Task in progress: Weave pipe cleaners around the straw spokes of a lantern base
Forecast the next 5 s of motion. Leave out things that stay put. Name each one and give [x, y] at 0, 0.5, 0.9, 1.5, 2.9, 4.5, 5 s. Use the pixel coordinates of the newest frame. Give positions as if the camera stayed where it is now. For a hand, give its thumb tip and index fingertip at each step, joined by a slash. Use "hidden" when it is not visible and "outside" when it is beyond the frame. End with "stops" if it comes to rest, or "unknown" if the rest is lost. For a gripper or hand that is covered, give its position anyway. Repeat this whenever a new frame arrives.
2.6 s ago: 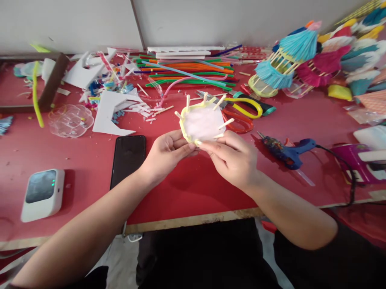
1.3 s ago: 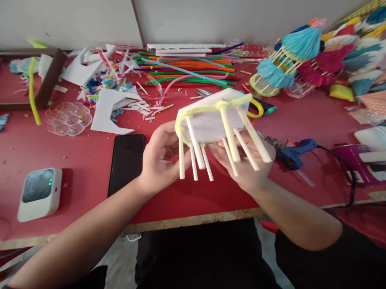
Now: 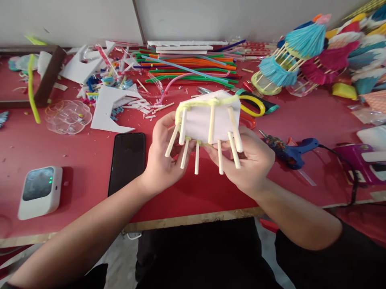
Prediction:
white lantern base with straw spokes: [208, 119] [209, 111] [215, 109] [211, 119] [233, 96] [210, 111] [216, 105]
pale yellow pipe cleaner: hidden [225, 160] [224, 160] hidden [233, 170] stops
left hand: [203, 145]/[186, 122] [199, 140]/[187, 117] [203, 140]/[187, 124] [202, 138]/[183, 132] [178, 125]/[173, 133] [167, 118]/[162, 133] [164, 111]/[151, 99]
right hand: [208, 146]/[222, 157] [208, 138]/[220, 146] [211, 139]/[225, 148] [214, 143]/[224, 156] [223, 124]/[237, 136] [210, 139]/[226, 145] [214, 134]/[230, 139]

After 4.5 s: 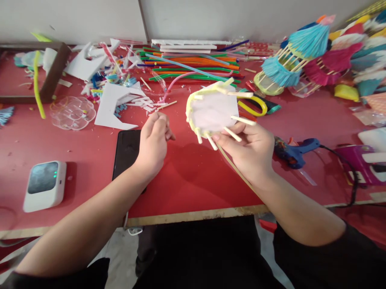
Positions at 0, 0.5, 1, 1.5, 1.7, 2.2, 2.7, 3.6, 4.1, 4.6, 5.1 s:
white lantern base with straw spokes: [213, 109] [219, 103] [220, 103] [213, 108] [208, 112] [204, 111] [203, 112] [203, 113] [205, 113] [190, 103] [177, 102]
pale yellow pipe cleaner: [232, 165] [232, 165] [232, 165] [232, 165] [232, 165] [232, 165] [232, 165] hidden hidden [211, 131] [224, 123]
left hand: [170, 115]/[165, 130] [167, 108]/[154, 97] [168, 104]/[167, 115] unknown
right hand: [213, 136]/[228, 143] [216, 132]/[232, 137] [218, 130]/[232, 136] [213, 133]/[226, 139] [209, 136]/[220, 142] [210, 133]/[216, 134] [212, 132]/[217, 131] [211, 138]/[203, 139] [210, 141]/[202, 141] [216, 136]/[207, 132] [226, 130]/[226, 132]

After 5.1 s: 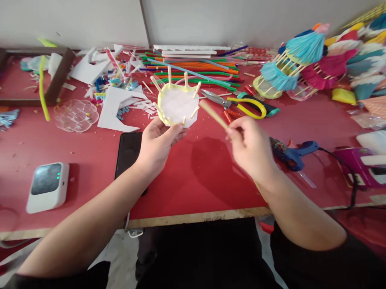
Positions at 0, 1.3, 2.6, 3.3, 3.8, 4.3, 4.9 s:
white lantern base with straw spokes: [179, 105] [193, 114] [198, 115] [195, 112] [186, 107] [193, 109] [192, 117]
pale yellow pipe cleaner: [224, 126] [203, 138] [254, 166] [224, 140] [216, 139] [211, 136] [198, 136]
left hand: [186, 125]/[179, 120] [199, 135]/[192, 128] [200, 136]/[197, 133] [199, 132]/[193, 129] [190, 128]/[183, 125] [194, 135]/[182, 134] [196, 134]/[191, 131]
right hand: [227, 132]/[226, 135] [210, 143]/[206, 144] [207, 145]/[197, 141] [213, 137]/[209, 138] [207, 140]/[210, 139] [217, 143]/[217, 146] [203, 147]/[197, 146]

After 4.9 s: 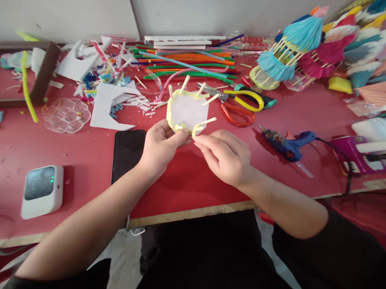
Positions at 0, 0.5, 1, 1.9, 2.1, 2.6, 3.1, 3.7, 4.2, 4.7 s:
white lantern base with straw spokes: [188, 112] [189, 110] [191, 114] [190, 111] [193, 112] [197, 115] [200, 111] stops
pale yellow pipe cleaner: [195, 132] [198, 131] [250, 149] [202, 133] [223, 135] [202, 135] stops
left hand: [193, 130]/[189, 127] [193, 131]/[188, 128] [194, 131]/[188, 131] [191, 128]/[187, 129] [194, 129]/[188, 128] [193, 130]/[189, 131] [198, 129]/[193, 127] [193, 127]/[190, 125] [190, 127]/[192, 126] [200, 133]/[196, 123]
right hand: [201, 142]/[195, 142] [203, 141]/[190, 139] [198, 143]/[193, 145] [209, 136]/[204, 135] [209, 133]/[205, 127] [206, 135]/[202, 133] [210, 133]/[204, 131] stops

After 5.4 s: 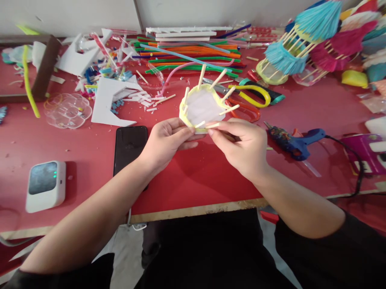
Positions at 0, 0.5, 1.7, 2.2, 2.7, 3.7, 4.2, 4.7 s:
white lantern base with straw spokes: [203, 108] [198, 112] [185, 101] [182, 96] [177, 96] [179, 97] stops
pale yellow pipe cleaner: [203, 130] [204, 134] [143, 187] [150, 179] [160, 182] [165, 185] stops
blue hot glue gun: [295, 144] [295, 144] [293, 143] [292, 122] [234, 132] [235, 131] [239, 128] [242, 125]
left hand: [202, 129]/[199, 126] [202, 134]/[200, 132] [192, 123]/[184, 125] [189, 121]/[181, 123] [186, 119]/[183, 119] stops
right hand: [212, 130]/[204, 130] [214, 131]/[204, 132] [310, 142]/[293, 130] [275, 129]/[273, 115] [231, 138]/[229, 132] [234, 139]/[234, 138] [238, 137]/[238, 135] [240, 137]/[241, 134]

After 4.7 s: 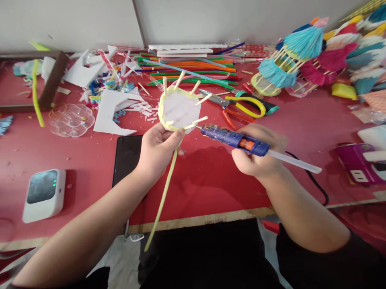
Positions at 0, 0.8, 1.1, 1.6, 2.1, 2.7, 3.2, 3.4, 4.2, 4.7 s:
white lantern base with straw spokes: [180, 110] [185, 100] [170, 91] [169, 89] [179, 109] [186, 114] [192, 116] [192, 116] [196, 119] [199, 123]
pale yellow pipe cleaner: [163, 196] [134, 177] [125, 176] [129, 173] [181, 190] [278, 158] [279, 102] [281, 140] [285, 134] [286, 123]
blue hot glue gun: [236, 140] [253, 141] [273, 153] [289, 149] stops
left hand: [188, 131]/[184, 131] [176, 122]/[175, 125] [164, 119]/[167, 112] [165, 118]/[170, 114] [182, 129]/[178, 127] [190, 132]/[187, 130] [194, 136]/[189, 131] [193, 135]/[189, 131] [198, 140]/[193, 134] [201, 147]/[196, 139]
right hand: [237, 147]/[238, 145] [268, 144]/[252, 131] [287, 151]/[269, 145] [330, 133]/[314, 135] [188, 159]/[175, 158] [212, 150]/[204, 154] [220, 126]/[217, 126] [206, 139]/[211, 138] [207, 138]/[214, 140] [208, 142]/[215, 139]

